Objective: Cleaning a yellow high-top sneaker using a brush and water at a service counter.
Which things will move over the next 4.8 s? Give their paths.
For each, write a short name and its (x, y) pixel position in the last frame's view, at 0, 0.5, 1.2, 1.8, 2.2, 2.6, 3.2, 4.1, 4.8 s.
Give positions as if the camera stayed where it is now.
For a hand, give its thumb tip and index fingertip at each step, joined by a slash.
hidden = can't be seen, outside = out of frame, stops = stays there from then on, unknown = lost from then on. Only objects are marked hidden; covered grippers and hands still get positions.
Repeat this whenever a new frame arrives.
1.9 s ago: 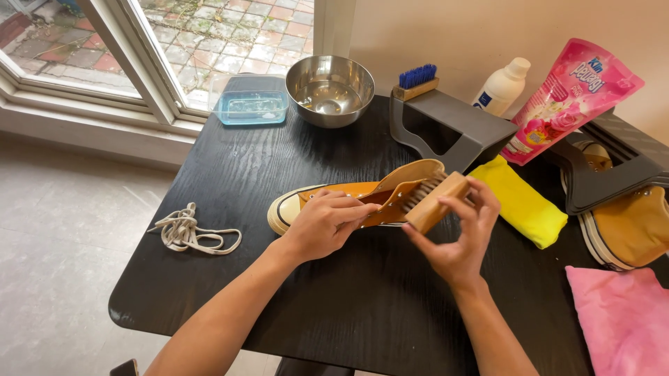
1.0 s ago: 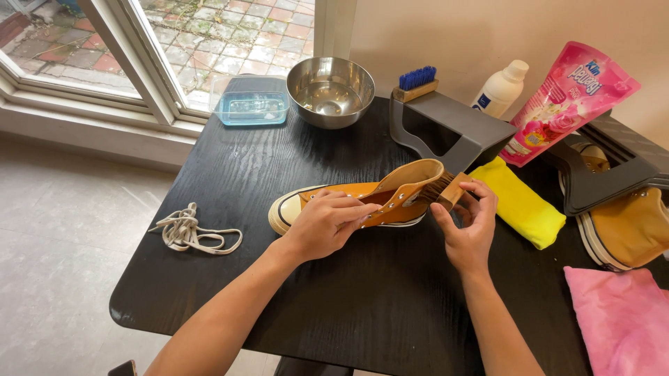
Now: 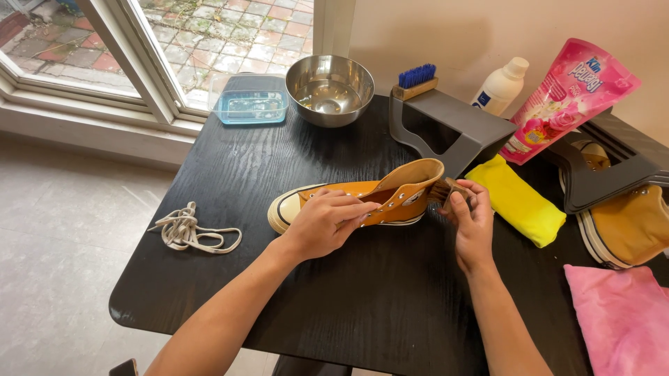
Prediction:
wooden brush with brown bristles: (450, 193) (450, 193) (451, 193) (451, 193) (452, 193) (447, 196) (449, 193) (347, 113) (232, 78)
left hand: (364, 217)/(377, 207) (364, 216)/(377, 206) (364, 216)/(376, 208) (364, 217)/(377, 208) (363, 217)/(376, 207) (363, 217)/(376, 208) (363, 216)/(376, 209) (365, 220)/(380, 200) (370, 247)/(375, 202)
right hand: (456, 191)/(459, 182) (457, 190)/(459, 181) (457, 190)/(460, 180) (459, 191)/(460, 181) (458, 192)/(460, 182) (450, 195)/(456, 183) (442, 199)/(462, 184) (334, 129)/(355, 96) (212, 91)/(234, 64)

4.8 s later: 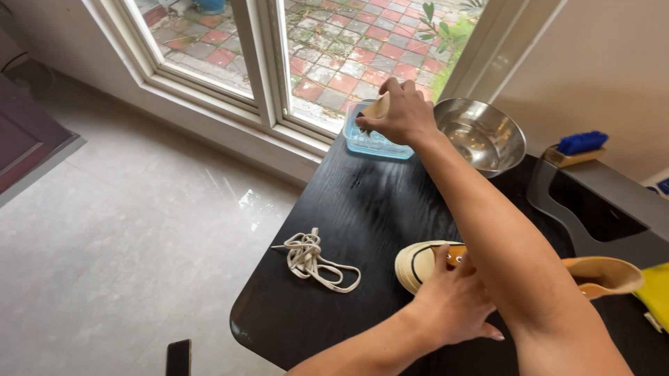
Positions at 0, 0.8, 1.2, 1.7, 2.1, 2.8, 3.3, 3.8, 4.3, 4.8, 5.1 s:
wooden brush with brown bristles: (375, 111) (382, 121) (383, 122) (396, 104) (403, 105) (417, 93) (422, 94) (437, 91) (553, 132) outside outside
yellow high-top sneaker without laces: (507, 275) (517, 278) (516, 278) (518, 279) (516, 279) (517, 278) (517, 279) (506, 279) (511, 281) (524, 287) (529, 292)
left hand: (498, 337)/(513, 285) (507, 321)/(502, 292) (504, 319)/(501, 291) (500, 331)/(507, 294) (497, 334)/(504, 297) (501, 337)/(513, 294) (501, 339)/(511, 296) (498, 340)/(514, 297) (522, 320)/(530, 285) (529, 299)/(536, 291) (527, 300)/(547, 287)
right hand: (354, 121)/(380, 95) (364, 129)/(392, 106) (367, 131)/(395, 108) (374, 109)/(409, 83) (381, 113)/(414, 88) (394, 100)/(429, 77) (404, 89)/(442, 75) (459, 71)/(444, 84) (634, 117)/(557, 117) outside outside

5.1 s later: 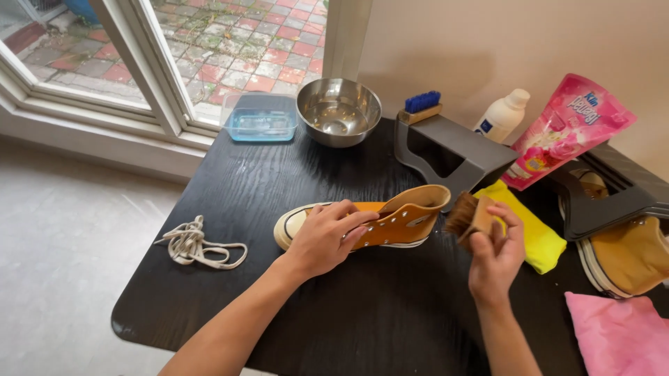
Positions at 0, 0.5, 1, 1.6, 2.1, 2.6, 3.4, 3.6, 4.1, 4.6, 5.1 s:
wooden brush with brown bristles: (473, 219) (435, 214) (438, 195) (417, 211) (438, 207) (451, 201) (426, 213) (433, 209) (438, 209) (444, 208) (446, 208)
left hand: (364, 228)/(377, 215) (366, 236)/(379, 221) (359, 231)/(376, 218) (356, 230)/(379, 219) (354, 234)/(378, 221) (356, 234)/(379, 223) (357, 235)/(378, 229) (355, 235)/(378, 227) stops
right hand: (471, 233)/(490, 210) (409, 238)/(449, 233) (412, 218)/(449, 211) (392, 236)/(431, 228) (412, 224)/(448, 224) (424, 218)/(461, 215) (395, 236)/(440, 229) (408, 229)/(450, 226) (410, 231)/(449, 229) (418, 227)/(453, 227) (420, 226)/(454, 226)

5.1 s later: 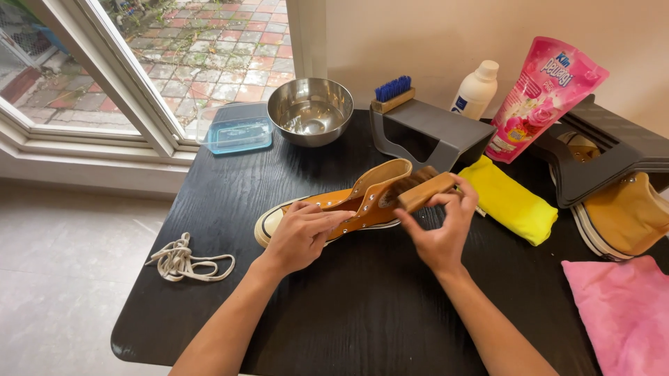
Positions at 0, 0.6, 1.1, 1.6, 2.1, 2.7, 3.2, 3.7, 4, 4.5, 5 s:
wooden brush with brown bristles: (422, 189) (423, 190) (426, 188) (428, 188) (418, 191) (388, 205) (382, 209) (385, 208) (423, 188) stops
right hand: (397, 211)/(433, 207) (399, 208)/(434, 207) (402, 206)/(437, 205) (402, 211)/(437, 206) (391, 214)/(427, 208) (364, 235)/(400, 222) (357, 240)/(393, 226) (360, 238)/(396, 225) (397, 211)/(434, 207) (402, 204)/(435, 203) (406, 211)/(437, 206)

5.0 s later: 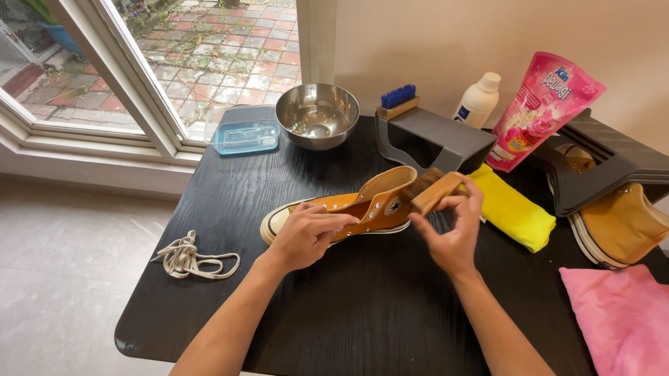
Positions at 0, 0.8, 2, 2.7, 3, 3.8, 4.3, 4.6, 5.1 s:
wooden brush with brown bristles: (433, 191) (443, 188) (425, 195) (423, 201) (424, 203) (414, 206) (406, 209) stops
right hand: (410, 214)/(441, 211) (419, 209)/(448, 207) (413, 215)/(440, 211) (408, 220)/(434, 213) (410, 221)/(437, 214) (400, 226)/(427, 217) (391, 234)/(420, 221) (389, 233)/(418, 221) (380, 230)/(413, 224)

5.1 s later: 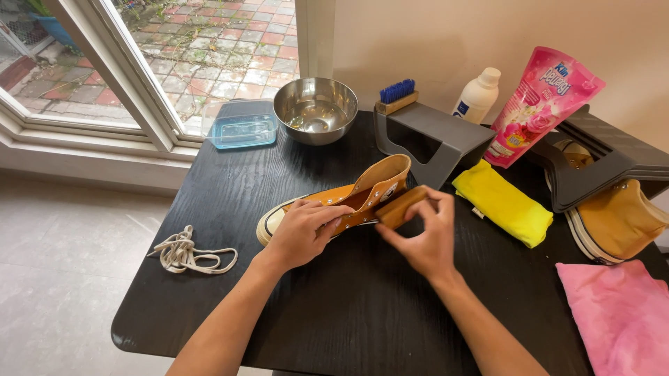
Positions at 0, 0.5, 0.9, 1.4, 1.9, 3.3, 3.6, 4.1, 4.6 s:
wooden brush with brown bristles: (400, 206) (397, 208) (414, 200) (412, 201) (410, 202) (410, 200) (397, 207) (390, 211) (385, 214)
right hand: (378, 226)/(411, 220) (376, 232)/(408, 222) (392, 219)/(426, 216) (392, 218)/(424, 215) (391, 219)/(421, 216) (389, 221)/(421, 217) (377, 230)/(409, 222) (373, 235)/(404, 226) (368, 239)/(399, 229)

